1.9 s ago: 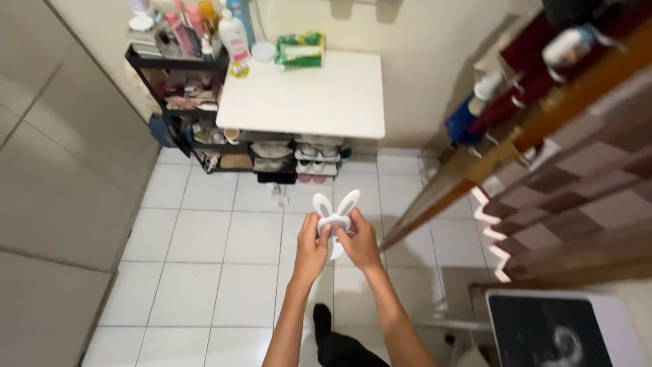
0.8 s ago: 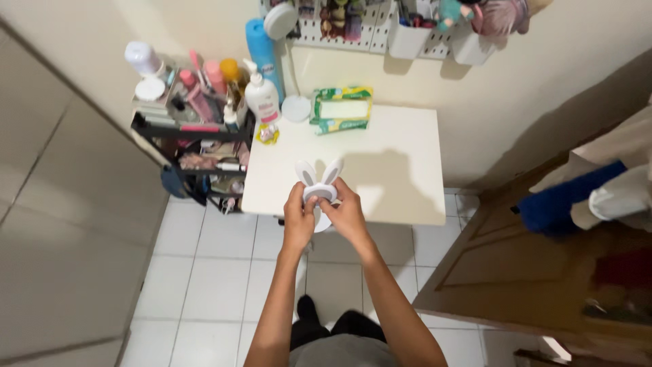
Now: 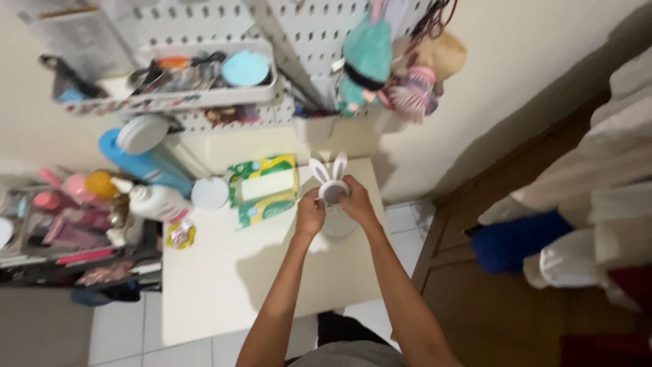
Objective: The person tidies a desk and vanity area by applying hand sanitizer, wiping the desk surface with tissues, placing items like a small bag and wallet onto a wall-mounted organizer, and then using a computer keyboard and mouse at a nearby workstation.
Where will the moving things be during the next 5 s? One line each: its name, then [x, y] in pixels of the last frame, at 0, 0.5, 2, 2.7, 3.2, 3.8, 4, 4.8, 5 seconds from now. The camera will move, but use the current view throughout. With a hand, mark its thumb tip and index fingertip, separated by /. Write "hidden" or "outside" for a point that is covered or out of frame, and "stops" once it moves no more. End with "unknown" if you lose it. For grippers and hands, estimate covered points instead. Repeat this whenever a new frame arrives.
white bunny-eared stand: [333, 192] [322, 158] [309, 169] hidden hidden hidden hidden hidden hidden
left hand: [320, 200]/[323, 187] [304, 166]/[307, 154] [285, 281]/[298, 262] outside outside outside outside outside outside
right hand: [339, 194]/[341, 186] [321, 163]/[323, 156] [317, 258]/[312, 256] outside outside outside outside outside outside

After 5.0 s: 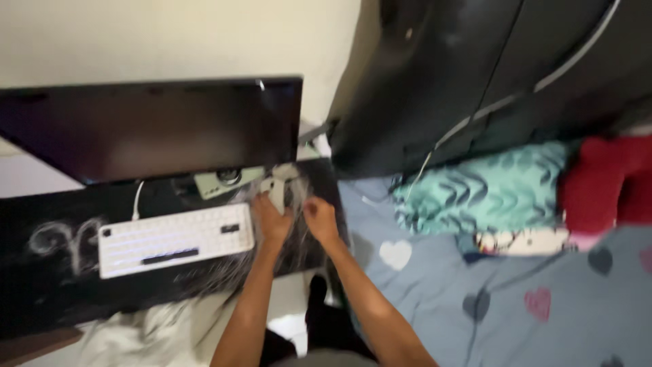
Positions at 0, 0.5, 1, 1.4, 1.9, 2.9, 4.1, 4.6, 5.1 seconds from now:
white computer mouse: [272, 195] [286, 202] [304, 210] [316, 214] [318, 213] [314, 211] [311, 218] stops
white keyboard: [176, 240] [176, 240] [176, 240] [176, 240] [176, 240] [176, 240] [182, 238] [229, 239] [233, 233]
left hand: [287, 207]/[267, 191] [305, 205]/[276, 189] [323, 215]/[297, 196] [333, 220]/[307, 201] [336, 219]/[307, 199] [323, 215]/[298, 201] [126, 244]/[97, 228] [162, 240]/[152, 240] [172, 216]/[166, 214]
right hand: [307, 209]/[306, 206] [315, 188]/[313, 173] [366, 193]/[365, 177] [351, 209]/[347, 186] [350, 192]/[349, 184] [324, 209]/[321, 198] [172, 271]/[135, 224] [214, 273]/[178, 228] [216, 260]/[188, 218]

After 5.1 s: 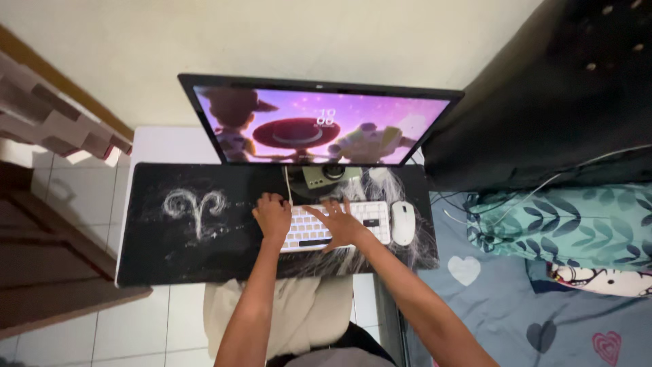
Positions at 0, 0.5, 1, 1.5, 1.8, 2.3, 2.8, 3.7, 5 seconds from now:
white keyboard: [332, 225] [330, 227] [324, 233] [324, 233] [306, 232] stops
left hand: [286, 202]/[280, 199] [293, 193]/[291, 186] [280, 202]/[279, 199] [269, 219]/[259, 222] [255, 214]/[241, 213] [261, 211]/[236, 203] [318, 201]/[306, 179] [315, 202]/[297, 177] [275, 279]/[279, 275]
right hand: [326, 250]/[307, 207] [286, 169]/[285, 172] [279, 176]/[275, 170] [324, 262]/[296, 213] [301, 261]/[281, 209] [297, 243]/[298, 198] [353, 181]/[359, 169] [343, 191]/[347, 178] [283, 302]/[295, 285]

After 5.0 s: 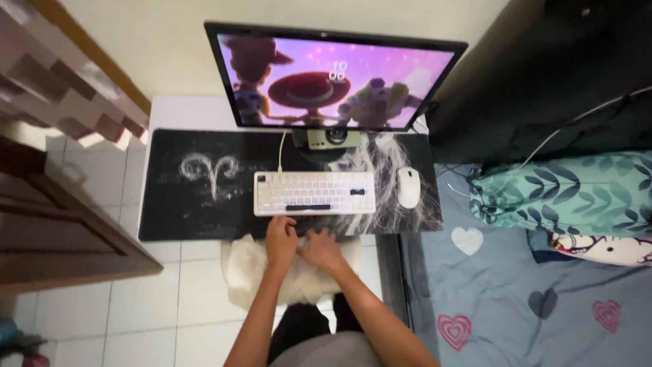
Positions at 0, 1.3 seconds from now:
cream cloth: [293, 273] [287, 297]
left hand: [288, 227]/[292, 223] outside
right hand: [296, 249]/[307, 236] [334, 297]/[326, 289]

